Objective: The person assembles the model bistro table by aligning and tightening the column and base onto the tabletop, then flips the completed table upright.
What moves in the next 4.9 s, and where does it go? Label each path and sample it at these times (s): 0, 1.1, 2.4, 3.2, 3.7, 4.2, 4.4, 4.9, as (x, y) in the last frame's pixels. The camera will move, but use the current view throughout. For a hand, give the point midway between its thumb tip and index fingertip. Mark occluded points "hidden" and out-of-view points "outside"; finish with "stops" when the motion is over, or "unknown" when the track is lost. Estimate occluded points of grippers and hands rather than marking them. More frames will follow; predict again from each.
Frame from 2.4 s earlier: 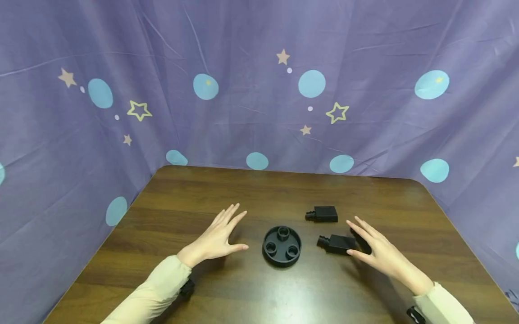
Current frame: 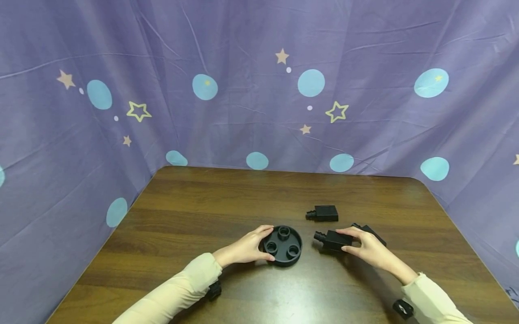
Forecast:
black table leg with threaded tip: (335, 240) (315, 246) (303, 243) (299, 241) (297, 241) (298, 242) (298, 243) (298, 248)
right hand: (332, 239) (313, 239) (294, 232) (295, 233) (295, 237) (293, 239) (292, 240) (295, 245)

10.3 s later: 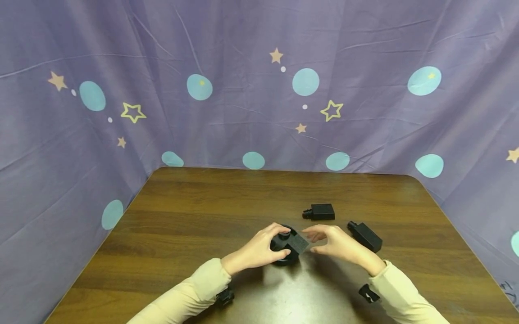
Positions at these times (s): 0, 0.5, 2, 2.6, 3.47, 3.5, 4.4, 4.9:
black table leg with threaded tip: (297, 245) (296, 245) (268, 246) (266, 243) (264, 238) stops
black table leg with threaded tip: (366, 237) (366, 237) (365, 235) (365, 235) (340, 227) (339, 227) (307, 237) (303, 241)
left hand: (284, 241) (294, 245) (263, 246) (262, 240) (259, 235) stops
right hand: (302, 241) (316, 234) (357, 233) (362, 238) (341, 230) (339, 230) (308, 235) (299, 238)

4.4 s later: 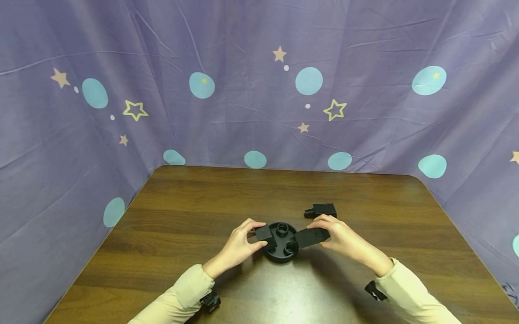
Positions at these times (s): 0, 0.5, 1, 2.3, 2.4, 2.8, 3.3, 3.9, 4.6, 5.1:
black table leg with threaded tip: (310, 237) (306, 240) (299, 238) (297, 242) (296, 243) (292, 242) (292, 245) (290, 244) (287, 236) (293, 238)
right hand: (310, 235) (301, 238) (294, 236) (293, 239) (292, 239) (283, 244) (288, 242) (281, 244) (279, 233) (292, 231)

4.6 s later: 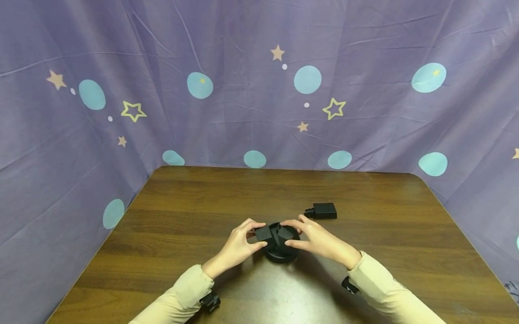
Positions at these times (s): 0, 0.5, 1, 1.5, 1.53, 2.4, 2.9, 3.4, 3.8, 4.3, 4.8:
black table leg with threaded tip: (286, 237) (292, 239) (298, 239) (295, 244) (295, 244) (291, 250) (291, 250) (291, 250) (291, 250) (292, 250) (295, 254)
left hand: (260, 234) (260, 234) (260, 235) (260, 235) (260, 235) (260, 233) (260, 232) (260, 232) (266, 233) (284, 250) (290, 255)
right hand: (278, 233) (291, 231) (290, 238) (290, 242) (291, 241) (286, 251) (286, 250) (286, 250) (292, 245) (294, 247) (297, 251)

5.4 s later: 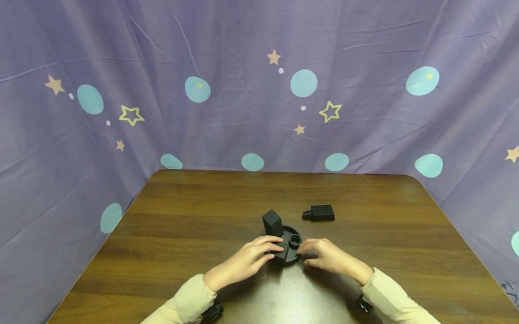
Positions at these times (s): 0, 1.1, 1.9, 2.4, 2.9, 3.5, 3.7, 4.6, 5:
black table leg with threaded tip: (280, 251) (273, 249) (265, 239) stops
black table leg with threaded tip: (320, 213) (320, 214) (319, 213) (321, 218) (313, 226) (305, 233) (302, 235) (296, 239) (295, 239)
left hand: (274, 253) (271, 251) (259, 240) stops
right hand: (295, 256) (317, 212) (321, 214) (321, 219) (314, 225) (304, 231) (301, 232) (291, 235) (287, 236)

